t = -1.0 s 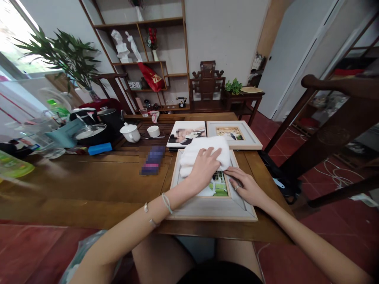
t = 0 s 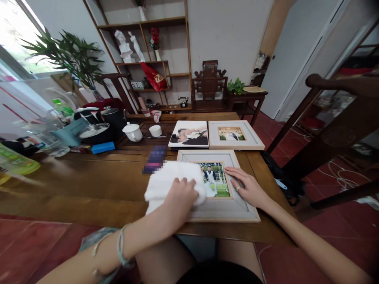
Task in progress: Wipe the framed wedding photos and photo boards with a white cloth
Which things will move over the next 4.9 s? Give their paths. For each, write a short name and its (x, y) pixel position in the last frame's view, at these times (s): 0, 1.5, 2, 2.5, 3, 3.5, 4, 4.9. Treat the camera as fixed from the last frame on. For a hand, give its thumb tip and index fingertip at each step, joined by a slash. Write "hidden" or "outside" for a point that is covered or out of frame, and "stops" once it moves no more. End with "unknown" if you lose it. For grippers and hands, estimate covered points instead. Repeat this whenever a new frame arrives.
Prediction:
white cloth: (173, 184) (178, 174) (184, 171) (182, 182) (187, 173) (185, 195) (191, 159) (199, 155)
left hand: (186, 202)/(189, 200) (181, 189)/(187, 189) (194, 188)/(197, 185) (195, 200)/(199, 192) (205, 188)/(200, 186) (206, 215)/(204, 208) (204, 173)/(203, 170) (213, 167)/(213, 164)

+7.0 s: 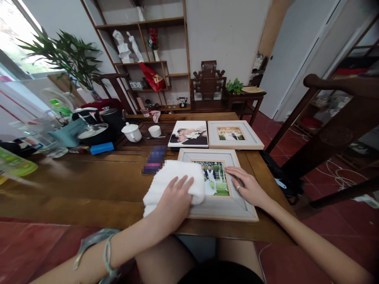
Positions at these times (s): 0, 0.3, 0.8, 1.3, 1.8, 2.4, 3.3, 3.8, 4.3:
white cloth: (174, 184) (186, 159) (212, 154) (175, 157) (178, 213) (179, 154) (180, 178) (186, 160) (197, 214)
left hand: (187, 200)/(189, 198) (198, 168)/(199, 167) (222, 166)/(223, 164) (184, 167)/(185, 167) (196, 245)/(195, 233) (193, 161)/(191, 160) (197, 192)/(196, 192) (201, 172)/(198, 172) (220, 247)/(218, 235)

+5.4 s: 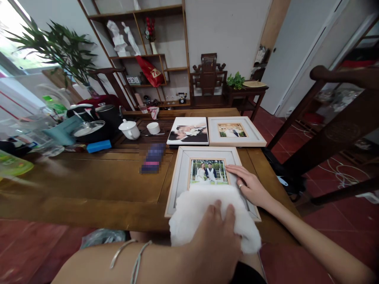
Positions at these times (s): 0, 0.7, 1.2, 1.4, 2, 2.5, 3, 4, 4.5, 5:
white cloth: (212, 217) (207, 191) (194, 183) (189, 180) (213, 149) (176, 160) (178, 191) (185, 197) (191, 162) (200, 191)
left hand: (237, 250)/(233, 235) (228, 206)/(225, 196) unknown

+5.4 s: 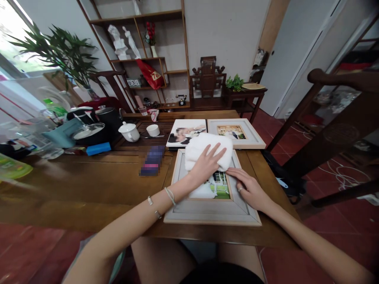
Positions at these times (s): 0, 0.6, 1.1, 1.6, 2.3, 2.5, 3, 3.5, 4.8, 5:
white cloth: (208, 151) (206, 173) (199, 197) (176, 169) (179, 157) (185, 155) (205, 205) (204, 168) (167, 182) (169, 185)
framed garden wedding photo: (211, 182) (211, 183) (210, 182) (211, 182) (210, 182) (210, 181) (210, 182) (211, 182) (229, 190) (255, 170)
left hand: (216, 166)/(217, 165) (224, 188)/(223, 183) (220, 211)/(218, 206) (186, 183)/(189, 182) (187, 171)/(191, 170) (190, 167)/(193, 167) (227, 236)/(225, 223) (219, 187)/(221, 183) (168, 197)/(165, 180) (170, 199)/(170, 182)
right hand: (239, 185)/(224, 173) (239, 180)/(227, 172) (235, 180)/(225, 173) (235, 181)/(226, 172) (235, 181)/(226, 173) (235, 181)/(226, 173) (235, 181)/(226, 173) (236, 179)/(227, 175) (259, 180)/(258, 167) (287, 165)/(284, 157)

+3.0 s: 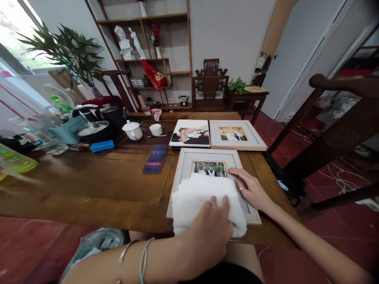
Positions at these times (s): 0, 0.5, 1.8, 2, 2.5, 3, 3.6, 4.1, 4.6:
white cloth: (207, 204) (206, 168) (170, 180) (173, 182) (177, 185) stops
framed garden wedding photo: (212, 181) (212, 181) (230, 190) (257, 171) (242, 129) (237, 131) stops
left hand: (228, 233)/(226, 221) (221, 187)/(223, 182) (171, 194)/(169, 178) (174, 197)/(174, 180) (176, 197)/(183, 183) (178, 195)/(186, 183) (177, 196)/(186, 183) (175, 198)/(186, 183) unknown
right hand: (237, 181)/(228, 173) (238, 178)/(229, 174) (260, 180)/(259, 168) (288, 167)/(285, 159) (261, 126)/(259, 122) (254, 128)/(253, 123) (253, 128)/(257, 127) (220, 115)/(219, 112) unknown

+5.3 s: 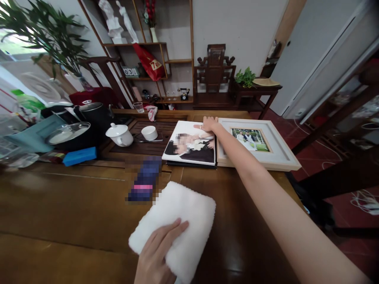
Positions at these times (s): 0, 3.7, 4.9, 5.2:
white cloth: (175, 229) (169, 226) (166, 217) (166, 217)
white couple portrait photo board: (191, 142) (281, 260) (232, 231) (232, 231)
left hand: (174, 250)/(184, 228) (171, 247)/(185, 230) (179, 243)/(186, 252) (179, 243)/(185, 252)
right hand: (194, 126)/(204, 120) (314, 225)/(321, 238) (295, 186)/(307, 171) (276, 169)/(285, 156)

